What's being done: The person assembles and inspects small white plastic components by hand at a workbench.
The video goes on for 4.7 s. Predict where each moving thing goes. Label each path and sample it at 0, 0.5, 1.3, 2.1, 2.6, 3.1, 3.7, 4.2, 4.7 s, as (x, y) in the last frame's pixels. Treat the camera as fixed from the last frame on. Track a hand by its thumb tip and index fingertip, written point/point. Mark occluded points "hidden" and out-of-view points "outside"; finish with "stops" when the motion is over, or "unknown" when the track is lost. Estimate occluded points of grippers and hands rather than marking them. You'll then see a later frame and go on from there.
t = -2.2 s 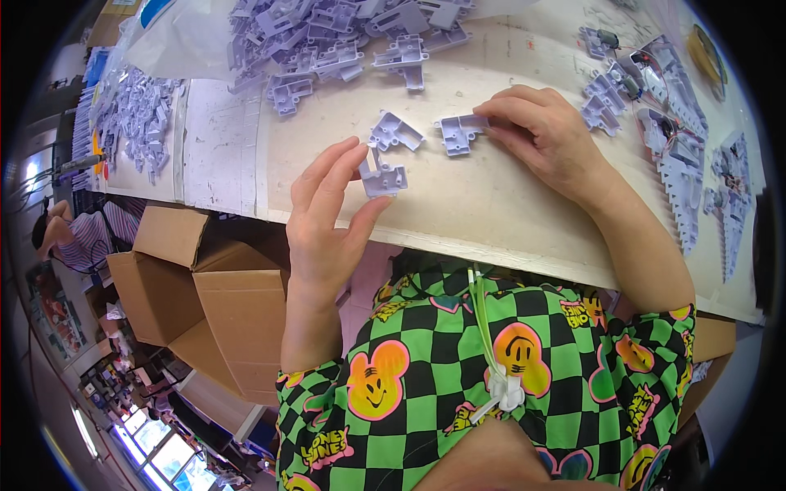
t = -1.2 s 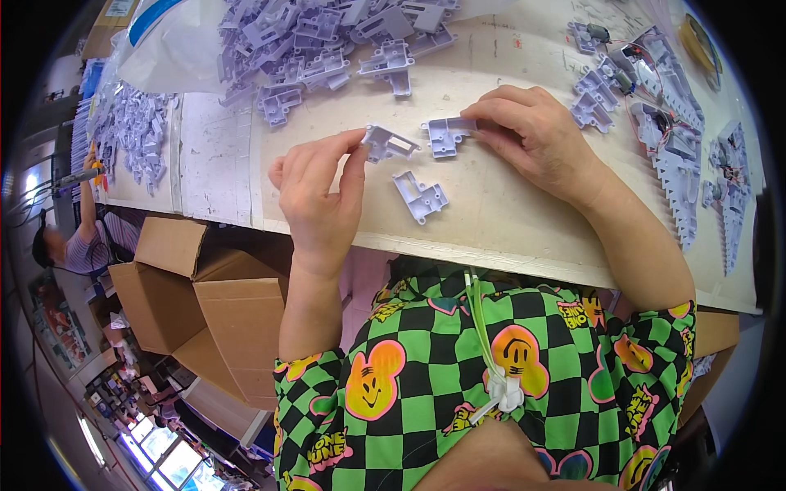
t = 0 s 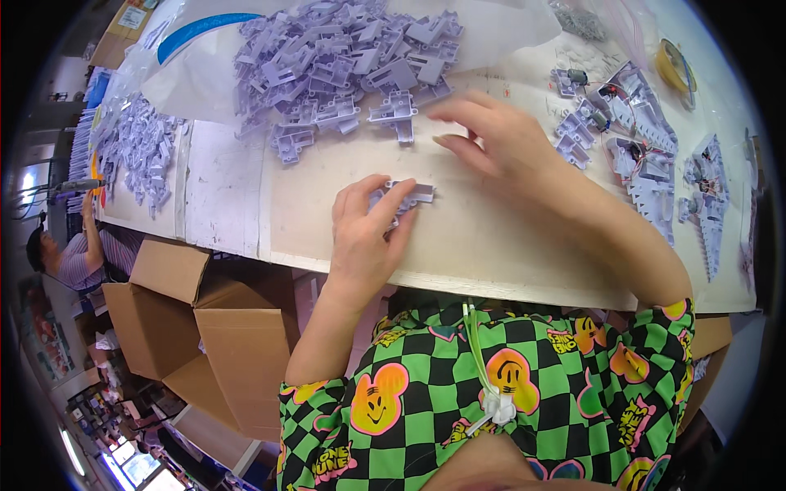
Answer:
white plastic housing: (416, 194) (406, 219) stops
white plastic housing: (395, 114) (393, 123) (352, 168) (403, 184) (403, 184) hidden hidden hidden hidden
white plastic housing: hidden hidden (404, 126) (398, 130) (386, 173) (388, 179) (405, 191) (405, 191) hidden
white plastic housing: (338, 115) (338, 115) (338, 115) (338, 115) (338, 115) (338, 115) (349, 116) (384, 137) (400, 184)
left hand: (411, 215)/(412, 184) (376, 198)/(357, 156) (341, 174)/(346, 146) (367, 167)/(364, 141) (373, 183)/(363, 141) (374, 189)/(370, 150) (331, 146)/(324, 121) (357, 170)/(357, 135) (377, 211)/(378, 180)
right hand: (449, 140)/(440, 116) (414, 145)/(409, 107) (426, 131)/(421, 109) (438, 162)/(420, 152) (424, 178)/(413, 173) (414, 164)/(408, 159) (418, 160)/(415, 151) (406, 133)/(395, 135) (426, 116)/(420, 96)

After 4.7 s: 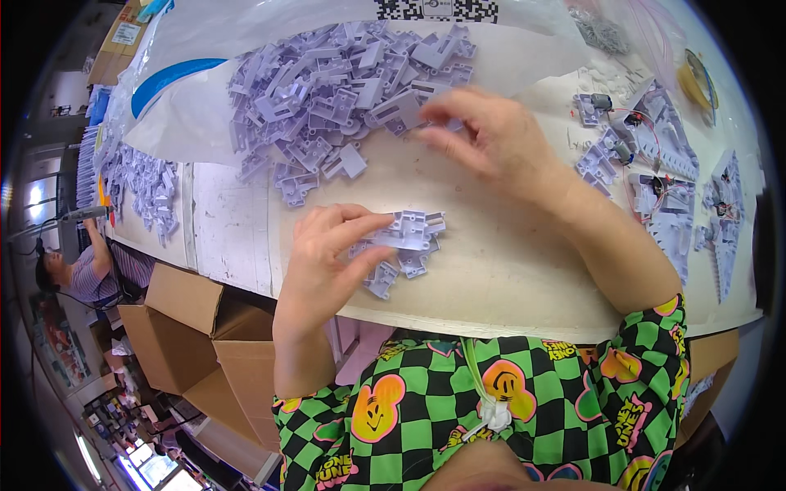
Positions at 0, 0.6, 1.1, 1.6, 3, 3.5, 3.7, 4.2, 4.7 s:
white plastic housing: (399, 110) (408, 124) (378, 162) (383, 174) (398, 164) (395, 177) (381, 191) (403, 229) (403, 229)
white plastic housing: hidden hidden hidden (435, 106) (435, 106) (435, 106) (435, 106) (429, 103) (403, 142)
left hand: (383, 245)/(382, 214) (348, 158)/(338, 129) (360, 188)/(348, 151) (355, 188)/(354, 161) (376, 199)/(349, 140) (383, 216)/(373, 186) (347, 210)/(346, 194) (380, 219)/(378, 198) (380, 169)/(367, 131)
right hand: (430, 147)/(422, 122) (426, 138)/(428, 113) (400, 171)/(398, 139) (396, 195)/(379, 162) (427, 165)/(428, 164) (425, 177)/(423, 177) (467, 107)/(436, 92) (450, 143)/(453, 117) (432, 156)/(429, 128)

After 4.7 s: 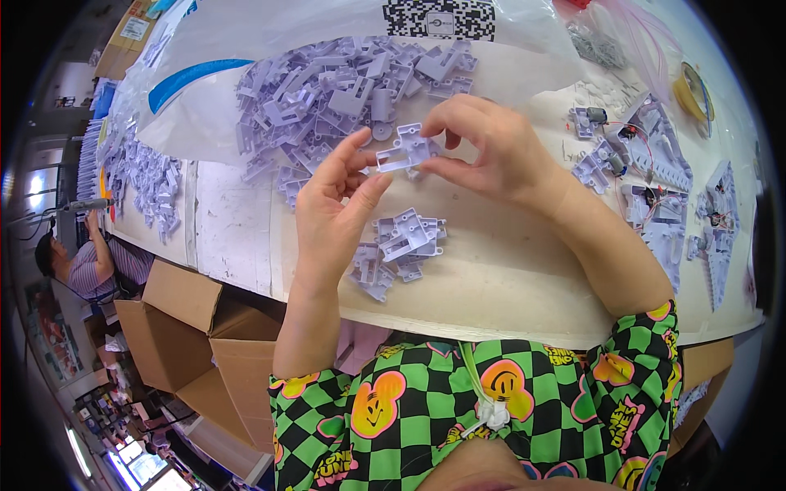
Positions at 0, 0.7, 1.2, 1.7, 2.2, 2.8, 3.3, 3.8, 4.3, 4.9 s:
white plastic housing: (407, 150) (366, 172) (416, 261) stops
white plastic housing: (435, 153) (419, 153) (408, 158) (398, 174) (412, 184) (413, 210) stops
white plastic housing: hidden hidden hidden hidden hidden (341, 93) (364, 136) (376, 159) (373, 174) (379, 189)
left hand: (384, 175)/(371, 137) (336, 186)/(337, 156) (372, 215)/(359, 174) (380, 198)/(369, 163) (332, 140)/(319, 114) (319, 96)/(319, 85) (336, 135)/(330, 98) (392, 184)/(356, 120) (392, 211)/(360, 147) (385, 222)/(363, 167)
right hand: (434, 164)/(432, 137) (431, 158)/(431, 130) (428, 173)/(416, 137) (420, 196)/(416, 151) (427, 195)/(424, 163) (420, 194)/(410, 173) (425, 163)/(418, 143) (414, 152)/(403, 148) (415, 150)/(405, 155) (412, 163)/(405, 167)

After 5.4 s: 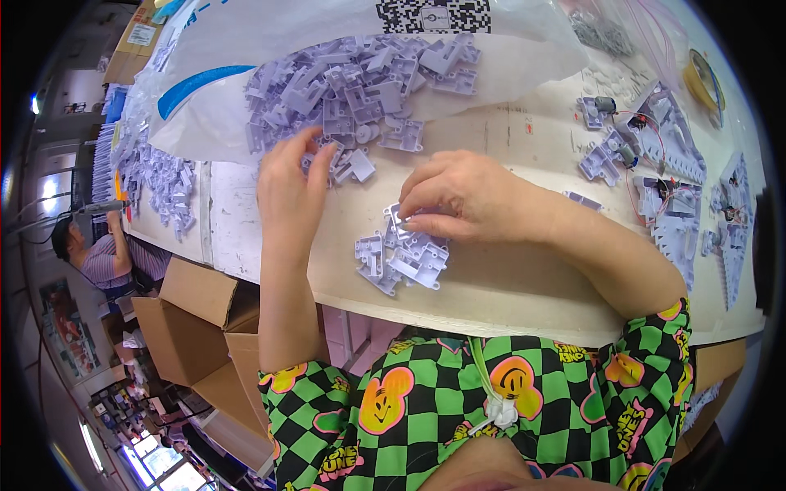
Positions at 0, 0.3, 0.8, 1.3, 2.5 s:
white plastic housing: (398, 221) (397, 218) (418, 210) (418, 210) hidden
white plastic housing: hidden hidden (360, 147) (377, 176) (369, 189)
left hand: (330, 150)/(315, 129) (340, 128)/(314, 105) (342, 166)/(331, 132) (374, 196)/(367, 154) (363, 209)/(346, 138)
right hand: (418, 231)/(411, 215) (414, 225)/(411, 212) (412, 163)/(407, 148) (426, 141)/(417, 122) (403, 177)/(398, 191)

